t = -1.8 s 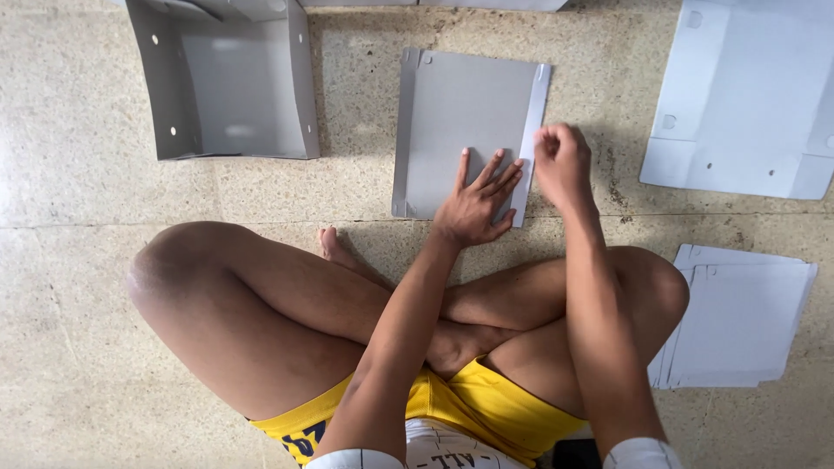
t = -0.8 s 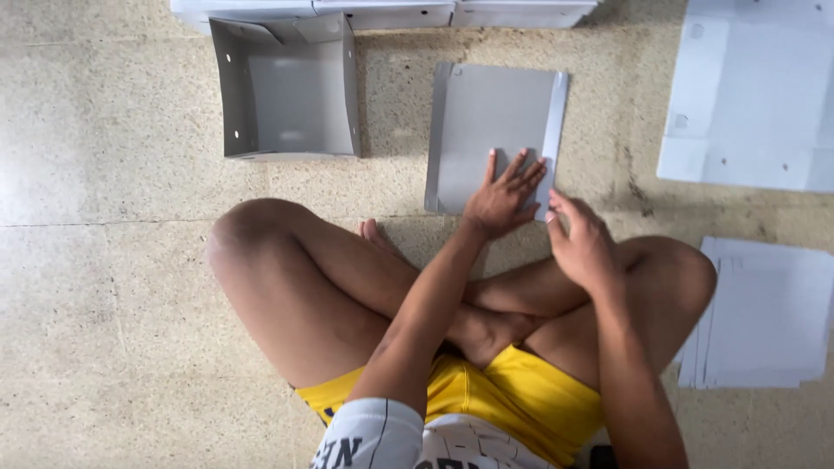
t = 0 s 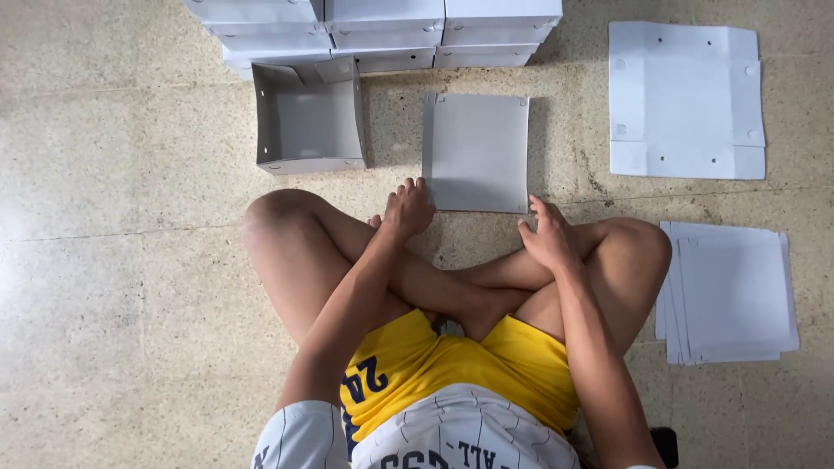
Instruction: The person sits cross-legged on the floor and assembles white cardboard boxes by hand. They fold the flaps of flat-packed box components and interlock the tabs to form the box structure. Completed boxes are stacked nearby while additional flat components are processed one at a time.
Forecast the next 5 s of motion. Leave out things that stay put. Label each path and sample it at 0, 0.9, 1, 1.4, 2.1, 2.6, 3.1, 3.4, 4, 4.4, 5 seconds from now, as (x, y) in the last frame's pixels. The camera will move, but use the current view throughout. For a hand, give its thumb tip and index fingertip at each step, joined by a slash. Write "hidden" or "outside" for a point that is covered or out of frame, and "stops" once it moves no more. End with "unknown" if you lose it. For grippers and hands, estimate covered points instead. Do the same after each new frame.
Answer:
grey and white cardboard lid blank: (476, 152) (484, 154) (484, 153) (485, 155) (485, 155) (485, 151) (480, 146) (473, 138) (473, 139) (465, 139) (469, 159)
left hand: (429, 207)/(418, 184) (427, 207)/(428, 182) (427, 206)/(430, 182) (435, 211)/(438, 181) (446, 207)/(443, 182) (437, 198)/(438, 189) (447, 195)/(438, 179) (449, 214)/(444, 192) (449, 218)/(445, 190) (451, 213)/(446, 190) (449, 198)/(445, 180)
right hand: (519, 224)/(530, 199) (516, 224)/(523, 203) (515, 224)/(523, 203) (514, 223)/(521, 203) (515, 224)/(521, 205) (464, 178)/(461, 172) (447, 152)/(445, 152) (443, 127)/(439, 127) (440, 103)/(437, 104) (433, 118)/(433, 116) (438, 165)/(443, 156)

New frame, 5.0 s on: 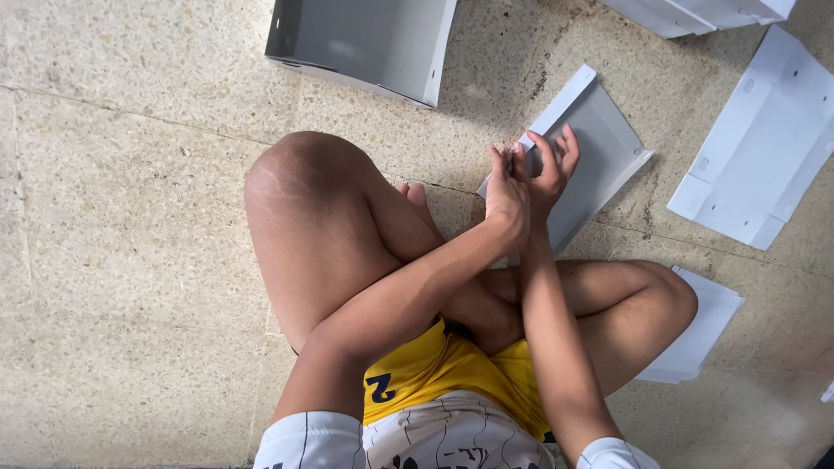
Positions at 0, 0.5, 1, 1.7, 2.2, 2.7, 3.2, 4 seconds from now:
left hand: (519, 201)/(518, 169) (517, 202)/(515, 175) (515, 200)/(512, 176) (506, 207)/(510, 181) (506, 185)/(505, 184) (486, 173)/(515, 146) (479, 180)/(516, 142) (486, 188)/(522, 145)
right hand: (518, 145)/(529, 137) (520, 142)/(528, 142) (520, 152)/(525, 149) (557, 96)/(563, 92) (664, 169)/(667, 153) (591, 227)/(602, 203) (574, 217)/(598, 174) (572, 208)/(600, 168)

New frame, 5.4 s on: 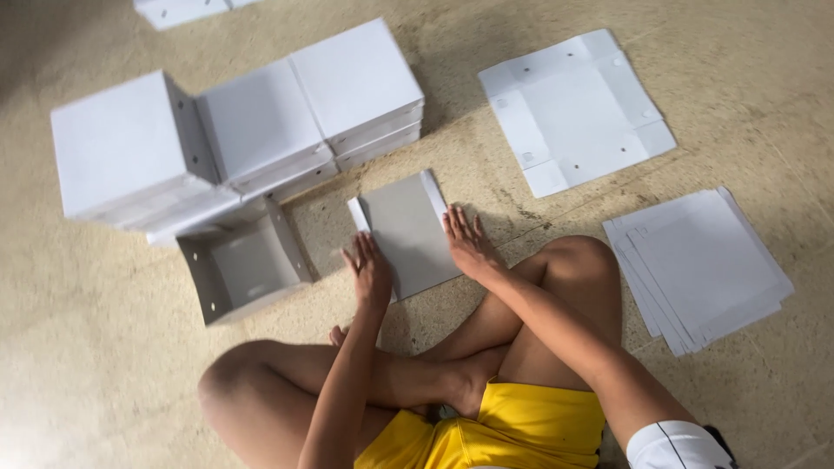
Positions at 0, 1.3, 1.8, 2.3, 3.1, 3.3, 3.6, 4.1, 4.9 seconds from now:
left hand: (373, 266)/(369, 234) (365, 228)/(359, 215) (370, 223)/(352, 201) (373, 226)/(349, 202) (375, 229)/(339, 205) (373, 228)/(346, 204) (374, 228)/(346, 204) (374, 228)/(349, 205) (352, 273)/(332, 237)
right hand: (461, 243)/(445, 215) (441, 201)/(428, 192) (432, 204)/(420, 174) (433, 206)/(423, 171) (433, 207)/(424, 171) (433, 208)/(423, 171) (432, 207)/(423, 170) (431, 205)/(418, 173) (470, 193)/(462, 178)

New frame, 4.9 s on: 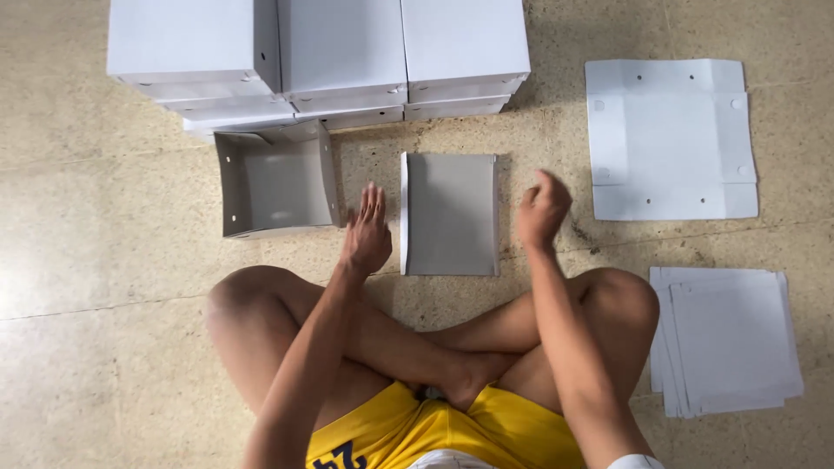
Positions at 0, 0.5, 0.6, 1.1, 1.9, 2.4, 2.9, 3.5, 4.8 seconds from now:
left hand: (388, 229)/(380, 185) (394, 256)/(396, 212) (401, 257)/(407, 215) (406, 239)/(412, 228) (401, 281)/(428, 256) (396, 265)/(401, 244) (397, 267)/(399, 264) (394, 260)/(401, 255) (397, 268)/(401, 263)
right hand: (535, 189)/(534, 171) (504, 258)/(509, 222) (495, 253)/(496, 219) (492, 253)/(488, 229) (491, 258)/(497, 228) (502, 266)/(506, 222) (510, 265)/(503, 238) (508, 270)/(501, 242) (511, 255)/(503, 244)

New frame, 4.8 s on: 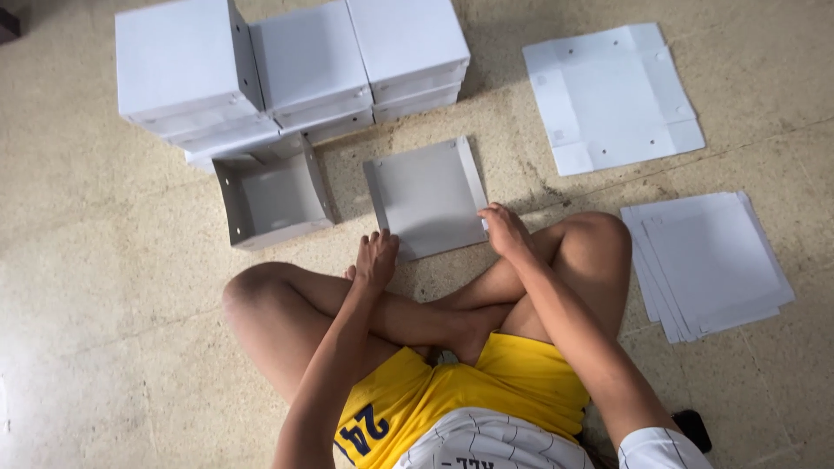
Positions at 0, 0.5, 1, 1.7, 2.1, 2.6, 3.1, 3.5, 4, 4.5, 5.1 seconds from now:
grey and white cardboard lid blank: (427, 198) (426, 193) (427, 192) (428, 192) (426, 186) (426, 187) (426, 187) (413, 178) (407, 183) (408, 191) (409, 170)
left hand: (389, 256)/(391, 250) (383, 250)/(388, 243) (388, 254)/(387, 250) (405, 255)/(392, 251) (402, 244)/(392, 249) (398, 241)/(389, 235) (397, 244)/(395, 246) (398, 246)/(398, 237) (405, 249)/(408, 250) (417, 259)/(422, 247) (447, 224)/(450, 207)
right hand: (488, 223)/(480, 216) (488, 224)/(480, 213) (482, 222)/(479, 219) (454, 248)/(460, 217) (456, 232)/(464, 207) (470, 227)/(468, 204) (463, 233)/(457, 229) (435, 235)/(457, 201) (431, 227)/(456, 192) (442, 215)/(463, 179) (454, 188)/(459, 167)

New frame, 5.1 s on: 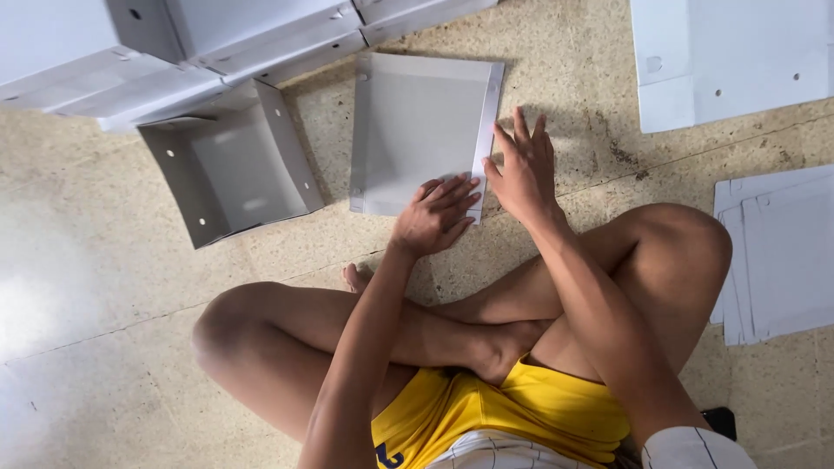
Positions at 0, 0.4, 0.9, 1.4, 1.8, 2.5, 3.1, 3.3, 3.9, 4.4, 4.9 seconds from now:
grey and white cardboard lid blank: (424, 137) (424, 137) (424, 139) (425, 139) (426, 139) (427, 139) (421, 138) (421, 142) (421, 163) (469, 167) (456, 177)
left hand: (476, 220)/(481, 197) (476, 215)/(479, 187) (472, 213)/(481, 193) (473, 214)/(477, 191) (471, 216)/(474, 193) (467, 218)/(475, 191) (466, 218)/(474, 193) (465, 220)/(473, 196) (468, 238)/(470, 221) (425, 241)/(432, 228) (437, 241)/(444, 224)
right hand: (486, 164)/(496, 129) (487, 174)/(490, 162) (484, 222)/(484, 221) (487, 201)/(487, 199) (497, 172)/(494, 170) (508, 99)/(497, 97) (502, 74)/(500, 72) (501, 77)/(485, 66) (492, 122)/(475, 84) (520, 207)/(524, 173) (489, 222)/(484, 201)

